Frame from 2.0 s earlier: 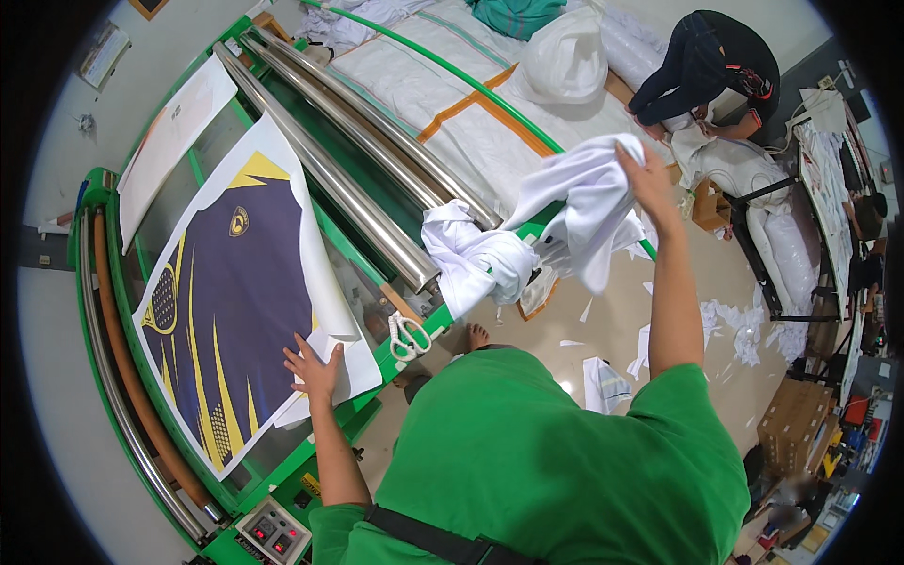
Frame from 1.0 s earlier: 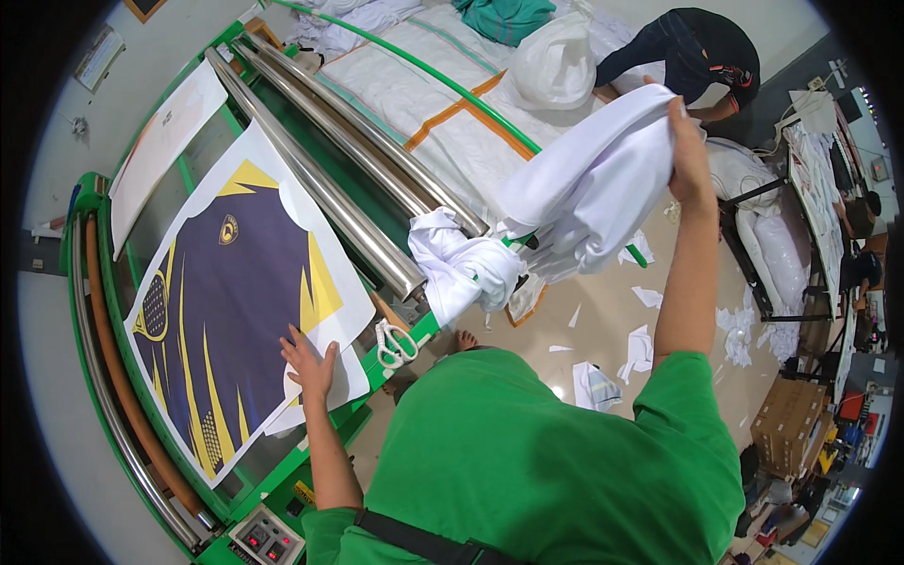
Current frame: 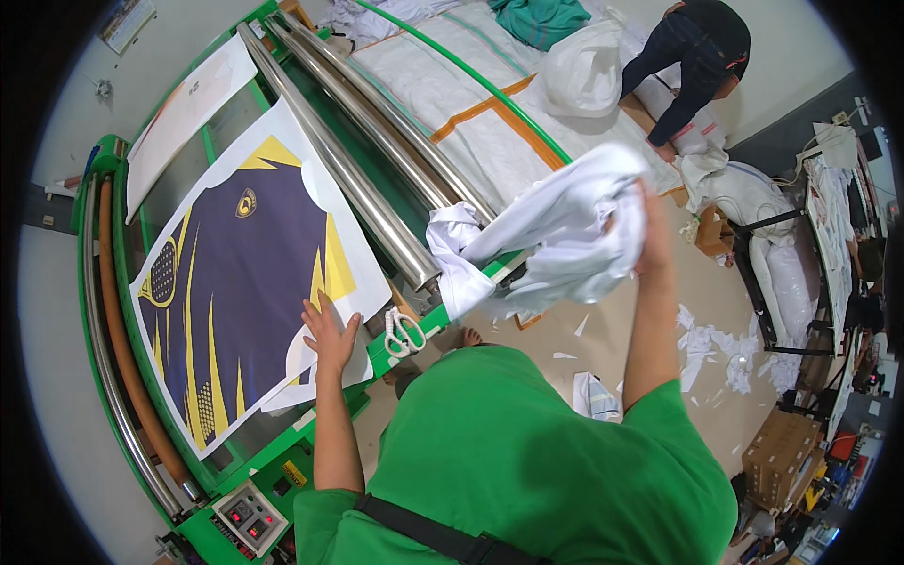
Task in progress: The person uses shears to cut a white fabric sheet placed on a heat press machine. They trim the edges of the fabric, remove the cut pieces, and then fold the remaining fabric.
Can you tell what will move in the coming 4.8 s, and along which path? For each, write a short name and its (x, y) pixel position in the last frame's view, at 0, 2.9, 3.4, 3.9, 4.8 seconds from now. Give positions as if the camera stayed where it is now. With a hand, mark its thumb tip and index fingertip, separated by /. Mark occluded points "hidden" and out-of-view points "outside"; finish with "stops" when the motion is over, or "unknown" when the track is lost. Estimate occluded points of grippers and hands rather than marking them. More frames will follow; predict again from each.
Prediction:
white fabric piece: (572, 233) (393, 204) (348, 74) (328, 9) (843, 182)

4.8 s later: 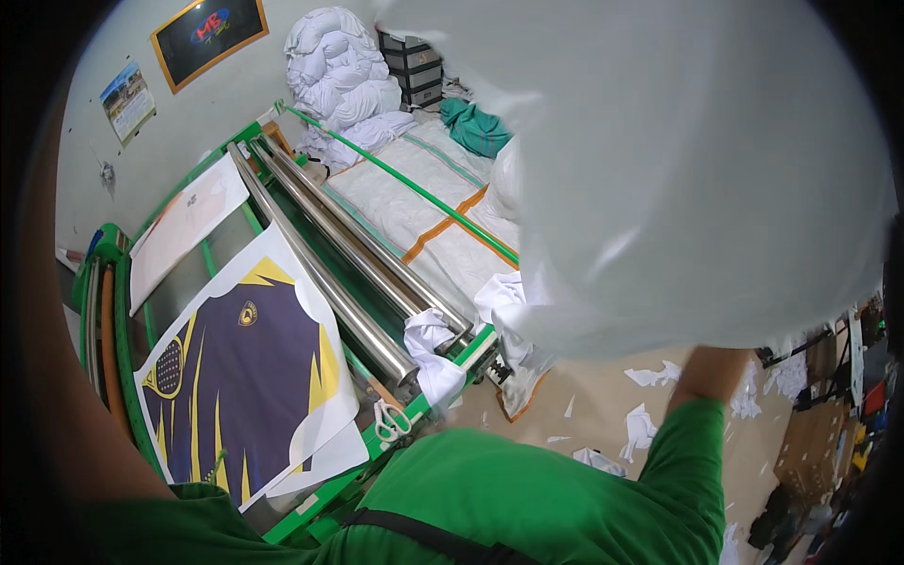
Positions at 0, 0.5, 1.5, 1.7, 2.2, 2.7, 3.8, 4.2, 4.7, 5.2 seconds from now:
white fabric sheet: (503, 302) (503, 302) (503, 302) (503, 302) (531, 300) (263, 281) (103, 409) (126, 417) (141, 457) (154, 433)
white fabric piece: (678, 177) (535, 342) (652, 316) (598, 351) hidden hidden hidden hidden hidden hidden
left hand: outside (428, 247)/(449, 219) (620, 387)/(625, 367) (541, 338)/(511, 314) (507, 277)/(511, 272) (120, 268)/(133, 233) unknown
right hand: (744, 185)/(754, 173) (625, 427)/(606, 373) (687, 274)/(668, 242) (587, 361)/(585, 337) (541, 435)/(556, 414) (537, 284)/(537, 263) outside (277, 27)/(295, 35) (211, 430)/(212, 402) (221, 431)/(231, 432)

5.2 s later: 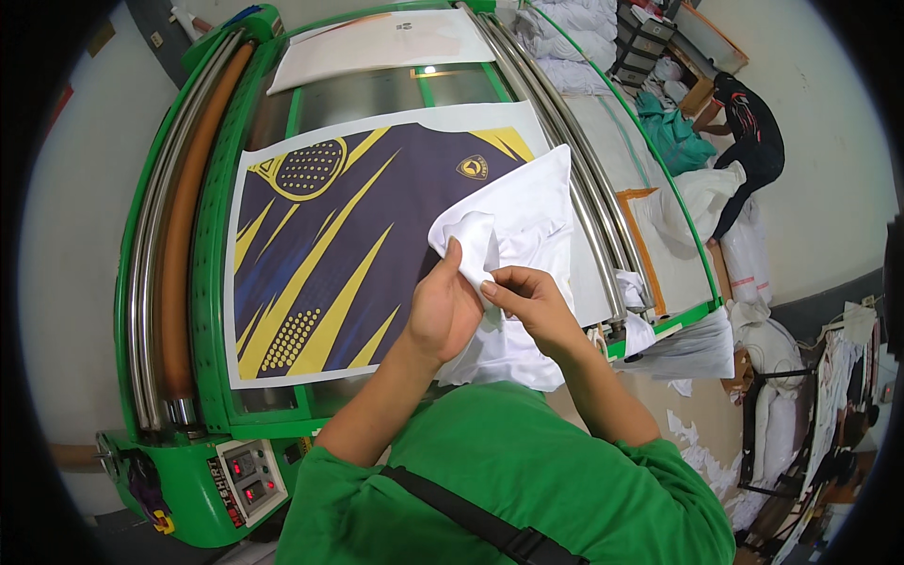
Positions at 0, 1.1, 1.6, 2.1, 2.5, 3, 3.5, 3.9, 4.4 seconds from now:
white fabric sheet: (516, 254) (494, 228) (424, 178) (377, 197) (368, 156) (348, 62) (355, 77) (352, 208) (382, 237)
left hand: (451, 239)/(494, 231) (132, 157)/(119, 138) unknown
right hand: (487, 285)/(480, 290) (825, 131)/(827, 122) (844, 183)/(839, 187) (785, 122)/(782, 121) (766, 80)/(772, 80) (794, 63)/(802, 60) (804, 145)/(814, 138) (720, 240)/(725, 232) (631, 258)/(635, 255)

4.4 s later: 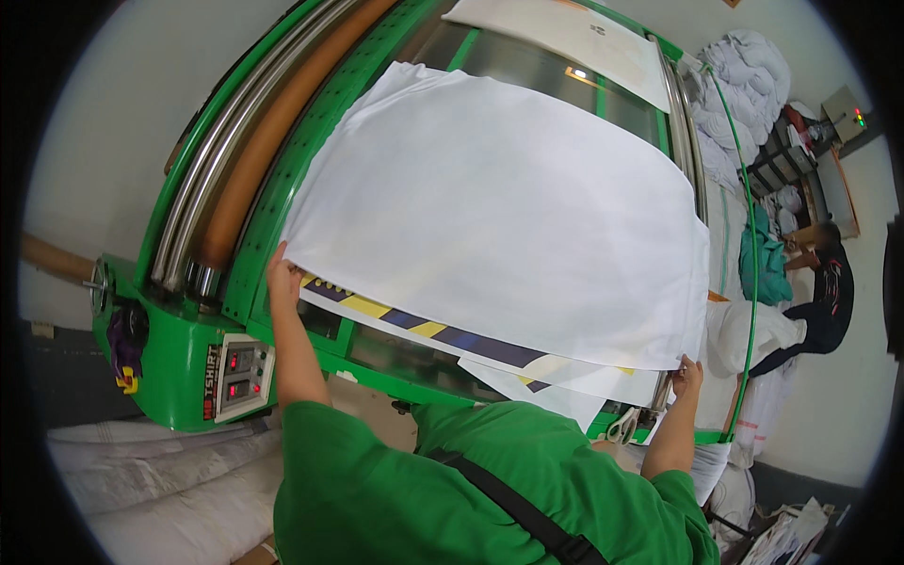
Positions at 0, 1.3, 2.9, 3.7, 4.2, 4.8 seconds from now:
white fabric sheet: (501, 219) (528, 246) (492, 246) (511, 247) (514, 253) (505, 245)
left hand: (289, 257)/(286, 239) (260, 268)/(265, 269) (352, 164)/(348, 153) (356, 145)/(341, 122) (340, 234)/(322, 208) (415, 327)/(394, 292)
right hand: (685, 356)/(688, 355) (653, 382)/(664, 375) (596, 348)/(615, 327) (512, 332)/(553, 304) (519, 340)/(558, 312) (613, 413)/(626, 400)

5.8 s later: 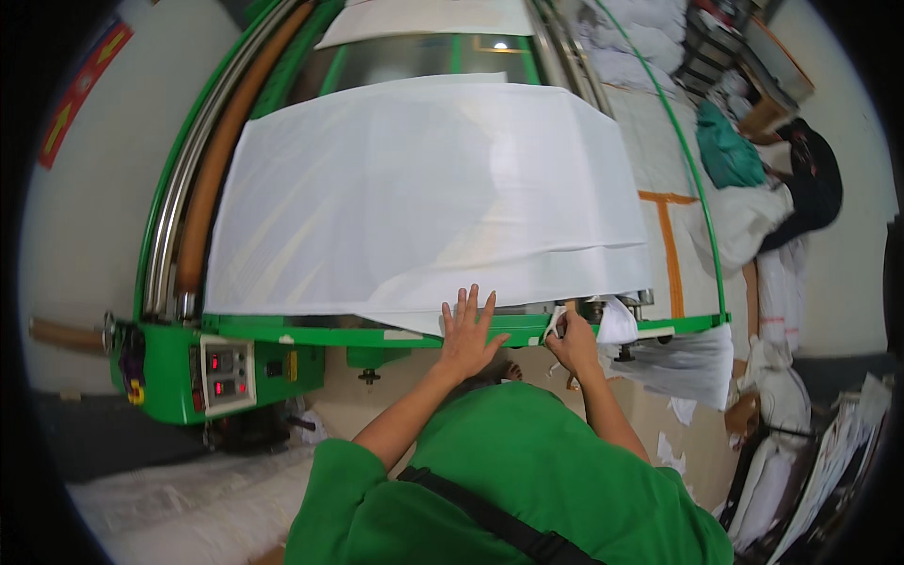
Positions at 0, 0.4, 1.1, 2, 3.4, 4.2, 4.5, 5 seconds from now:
white fabric sheet: (431, 205) (446, 211) (455, 217) (449, 219) (464, 203) (463, 214) (436, 209) (416, 206)
white-handled shears: (558, 321) (566, 367) (552, 343) (550, 336) (546, 334) (543, 343) (550, 340) (555, 337)
left hand: (506, 337)/(490, 295) (527, 324)/(532, 297) (532, 316)/(534, 306) (529, 314)/(535, 307) (487, 310)/(489, 303) (504, 315)/(506, 305) (526, 314)/(526, 305) (539, 308)/(543, 299)
right hand: (552, 336)/(562, 320) (570, 389)/(572, 369) (542, 371)/(550, 349) (538, 365)/(549, 345) (524, 369)/(522, 341) (527, 373)/(525, 344) (541, 367)/(543, 339) (555, 355)/(557, 337)

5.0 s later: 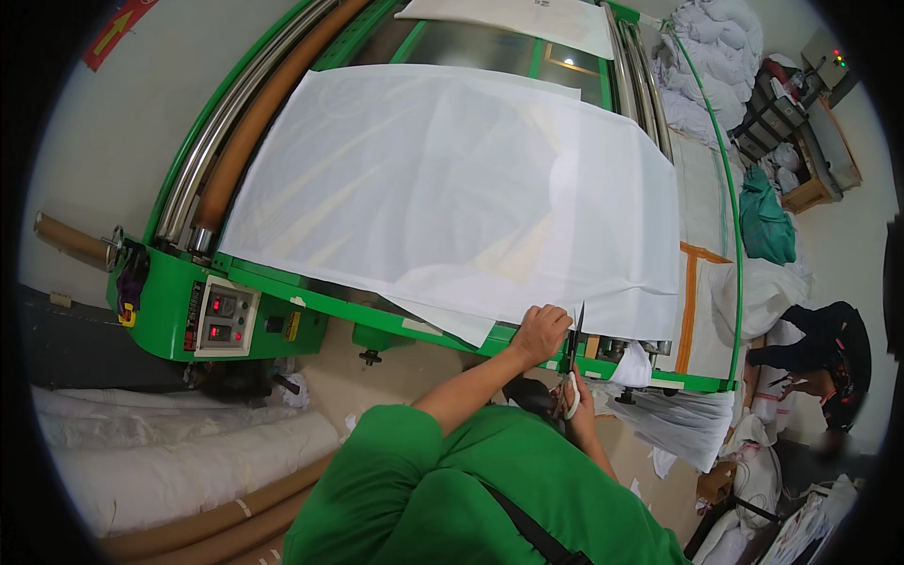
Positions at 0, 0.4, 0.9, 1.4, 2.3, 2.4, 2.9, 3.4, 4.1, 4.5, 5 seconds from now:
white fabric sheet: (459, 198) (479, 200) (503, 210) (488, 211) (488, 208) (488, 207) (483, 204) stops
white-handled shears: (572, 364) (570, 363) (563, 369) (572, 349) (575, 341) (578, 333) (583, 303) (585, 289) (589, 247) (592, 217) (595, 176)
left hand: (561, 331)/(569, 324) (559, 334)/(565, 327) (555, 334)/(563, 327) (558, 335)/(564, 329) (559, 338)/(566, 330) (558, 341)/(567, 330) (559, 350)/(565, 338) (567, 358)/(566, 345) (566, 362)/(568, 347) (565, 366)/(570, 346) (555, 375)/(580, 349)
right hand: (565, 382)/(570, 364) (557, 385)/(568, 366) (551, 384)/(562, 368) (560, 360)/(569, 348) (565, 354)/(575, 344) (569, 342)/(576, 333) (577, 312)/(581, 308) (576, 297)/(580, 291) (583, 245)/(584, 247) (587, 215)/(581, 228) (591, 175)/(584, 192)

